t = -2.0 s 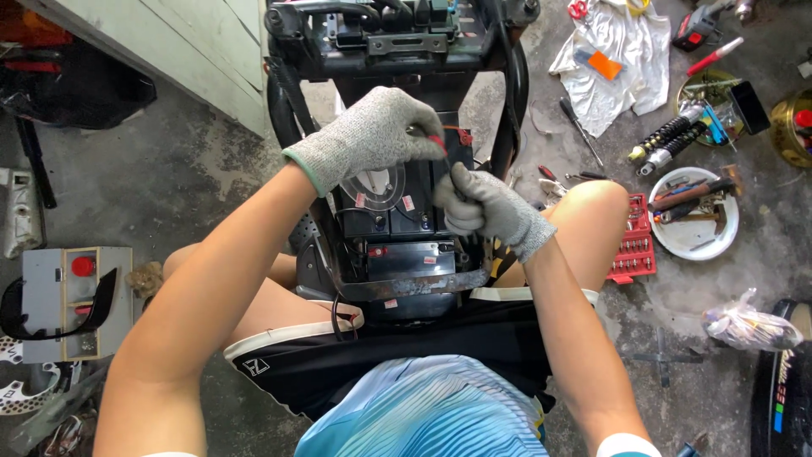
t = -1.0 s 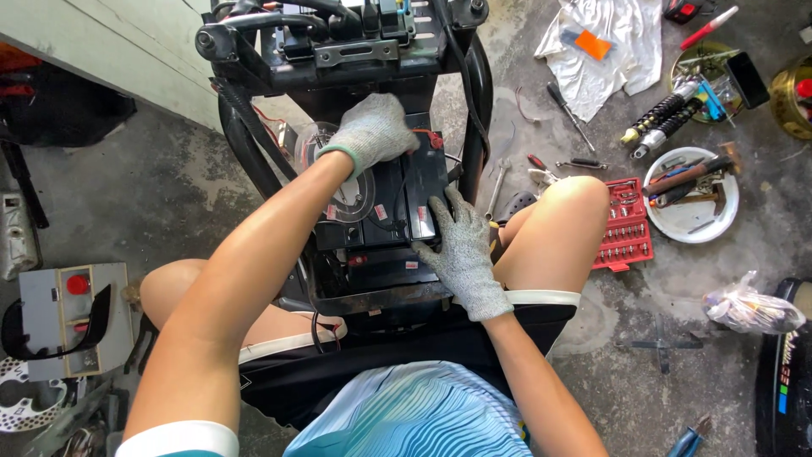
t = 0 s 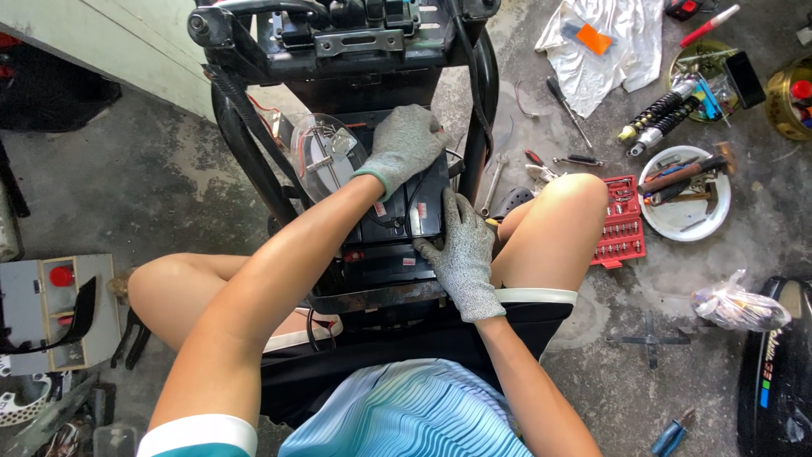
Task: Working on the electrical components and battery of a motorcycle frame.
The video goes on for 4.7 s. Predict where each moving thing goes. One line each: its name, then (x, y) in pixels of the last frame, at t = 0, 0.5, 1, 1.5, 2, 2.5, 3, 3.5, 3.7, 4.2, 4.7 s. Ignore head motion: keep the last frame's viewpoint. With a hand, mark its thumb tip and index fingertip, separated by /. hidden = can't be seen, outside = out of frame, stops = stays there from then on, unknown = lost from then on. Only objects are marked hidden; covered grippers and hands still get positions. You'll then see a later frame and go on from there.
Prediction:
black battery cable with red terminal cap: (410, 193) (410, 193) (410, 193) (410, 193) (410, 193) (410, 193) (410, 193) (410, 193) (410, 193) (409, 171) (415, 160)
left hand: (447, 136)/(437, 137) (425, 125)/(412, 121) (411, 125)/(394, 118) (393, 120)/(390, 115) (386, 122)/(382, 115) (391, 124)/(382, 123) (398, 117)/(383, 114) (337, 179)/(341, 185) (370, 246)/(368, 241) (423, 236)/(417, 249) (420, 225)/(421, 231)
right hand: (419, 246)/(450, 187) (417, 243)/(404, 211) (426, 237)/(410, 206) (419, 243)/(403, 190) (422, 236)/(400, 157) (418, 238)/(419, 154) (420, 232)/(417, 163) (440, 192)/(437, 172) (484, 182)/(482, 169) (443, 242)/(443, 195) (436, 234)/(452, 209)

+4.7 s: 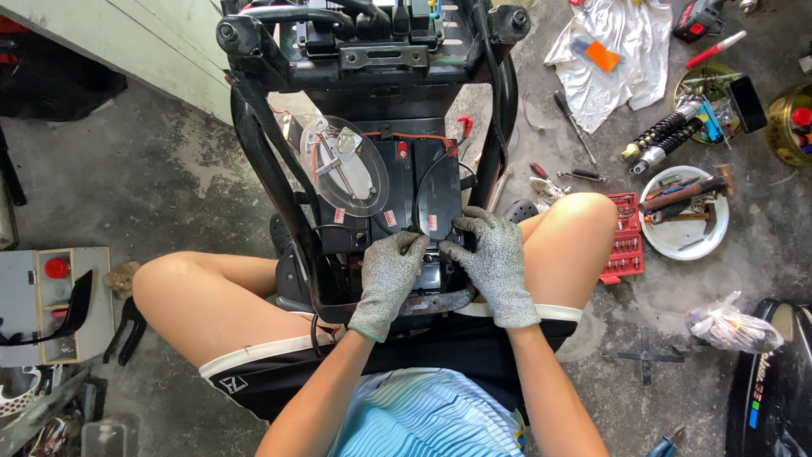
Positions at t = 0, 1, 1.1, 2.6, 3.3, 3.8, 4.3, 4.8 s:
black battery cable with red terminal cap: (425, 175) (412, 173) (410, 172) (403, 190) (403, 180) (401, 180) (391, 170) (392, 175)
left hand: (427, 240)/(426, 245) (436, 261)/(414, 224) (436, 260)/(414, 223) (419, 263)/(408, 217) (418, 269)/(415, 219) (414, 275)/(415, 219) (423, 264)/(415, 218) (427, 257)/(417, 216)
right hand: (442, 249)/(458, 225) (417, 144)/(456, 127) (419, 139)/(454, 120) (394, 146)/(364, 133) (396, 137)/(380, 107) (386, 136)/(370, 100) (443, 257)/(442, 222) (449, 244)/(453, 218)

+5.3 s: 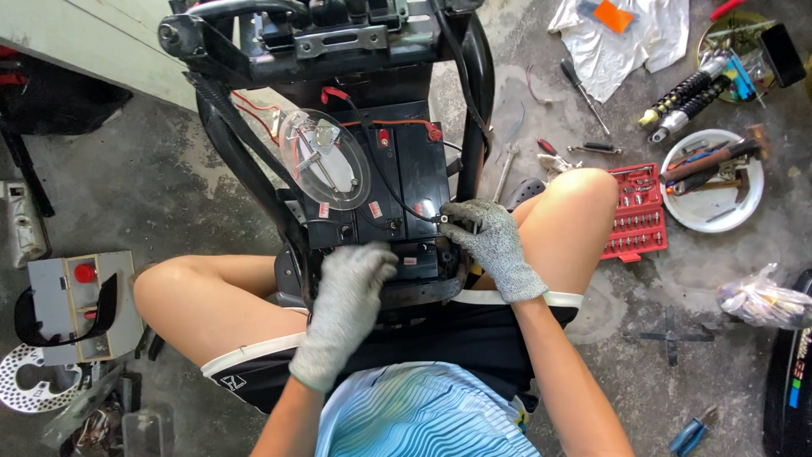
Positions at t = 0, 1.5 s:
left hand: (391, 269)/(395, 263) (438, 219)/(438, 211)

